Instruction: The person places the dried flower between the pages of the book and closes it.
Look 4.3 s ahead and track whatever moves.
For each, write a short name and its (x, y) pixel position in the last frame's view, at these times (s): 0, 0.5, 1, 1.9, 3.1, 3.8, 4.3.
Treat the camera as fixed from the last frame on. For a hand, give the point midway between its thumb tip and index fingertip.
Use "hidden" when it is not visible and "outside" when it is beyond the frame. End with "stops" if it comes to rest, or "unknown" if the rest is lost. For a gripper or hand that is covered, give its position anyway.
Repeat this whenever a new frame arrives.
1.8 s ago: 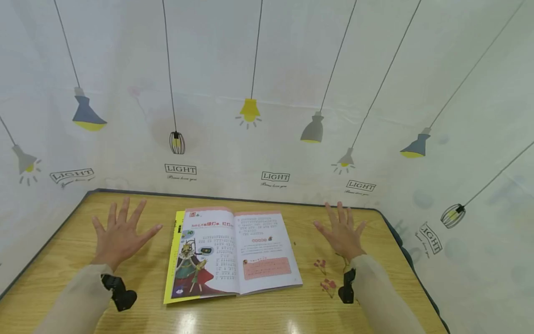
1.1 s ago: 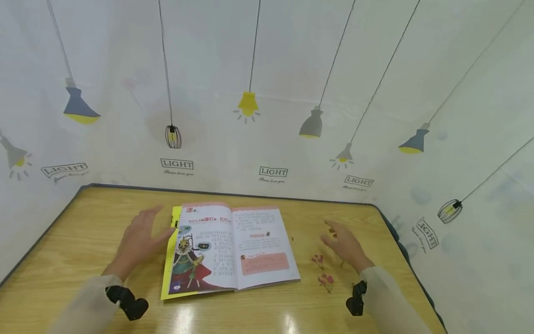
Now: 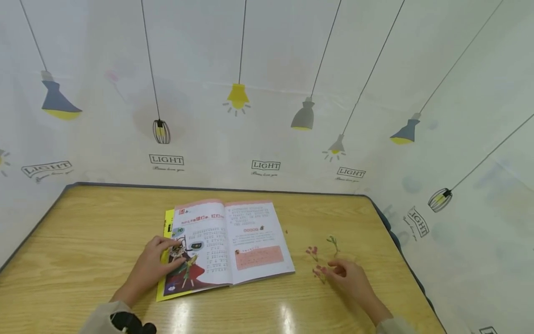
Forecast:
right hand: (323, 262) (326, 271) (324, 272) (322, 274) (322, 270) (323, 272) (325, 274)

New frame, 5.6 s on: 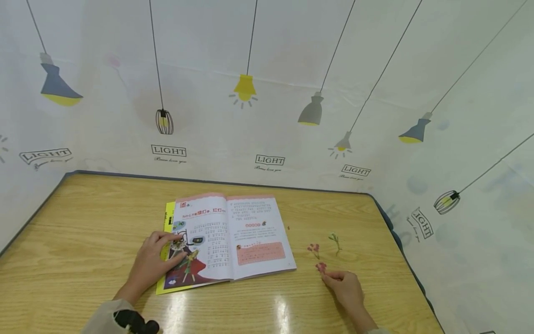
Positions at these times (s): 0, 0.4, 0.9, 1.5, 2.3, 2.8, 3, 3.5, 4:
pink dried flower sprig: (321, 268) (320, 269) (318, 265) (305, 252) (280, 231) (265, 224) (261, 223) (259, 227) (258, 229)
right hand: (322, 271) (322, 272) (320, 268) (308, 254) (284, 235) (271, 227) (267, 226) (264, 229) (263, 229)

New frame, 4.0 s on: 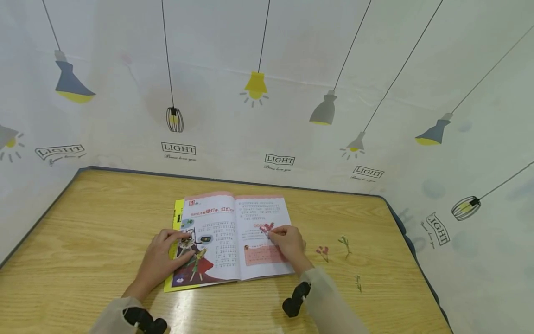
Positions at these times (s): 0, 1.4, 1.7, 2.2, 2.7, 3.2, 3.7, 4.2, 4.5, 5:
right hand: (271, 230) (293, 235) (293, 234) (292, 234) (293, 232) (293, 231) (294, 235) (296, 236) stops

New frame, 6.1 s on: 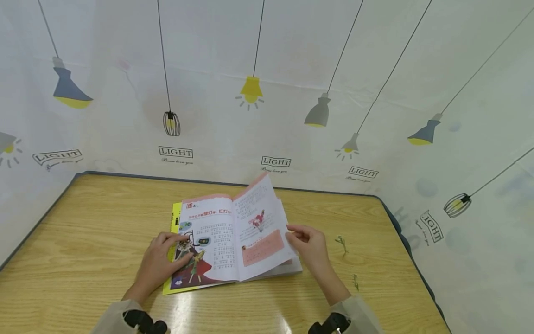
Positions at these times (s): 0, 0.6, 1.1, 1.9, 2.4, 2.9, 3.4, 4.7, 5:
left hand: (195, 242) (196, 242) (195, 242) (184, 226) (179, 215) (184, 213) (190, 224) stops
right hand: (286, 228) (269, 224) (243, 224) (211, 235) (197, 244) (188, 251) (188, 254) (240, 246) (269, 244)

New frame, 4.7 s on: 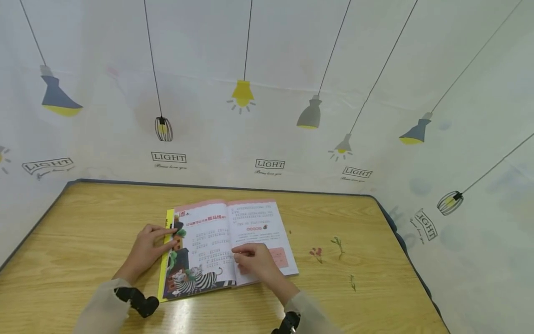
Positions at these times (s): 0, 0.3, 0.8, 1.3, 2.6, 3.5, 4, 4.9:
right hand: (235, 249) (264, 247) (311, 247) (341, 256) (351, 279) (351, 280) (349, 281) (345, 274)

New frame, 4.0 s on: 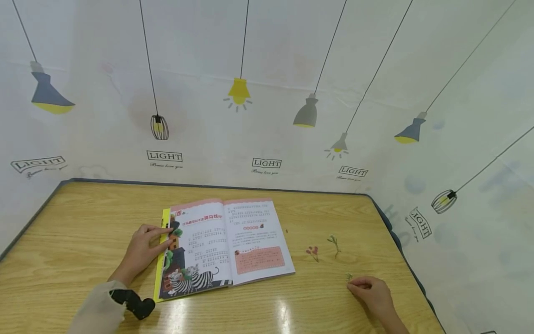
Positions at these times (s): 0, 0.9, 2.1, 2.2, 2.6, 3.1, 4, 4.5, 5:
small green dried sprig: (350, 279) (346, 273) (302, 250) (297, 249) (280, 245) (263, 238) (259, 237) stops
right hand: (345, 279) (342, 272) (300, 251) (296, 250) (280, 247) (264, 241) (260, 239) (261, 237) (275, 236)

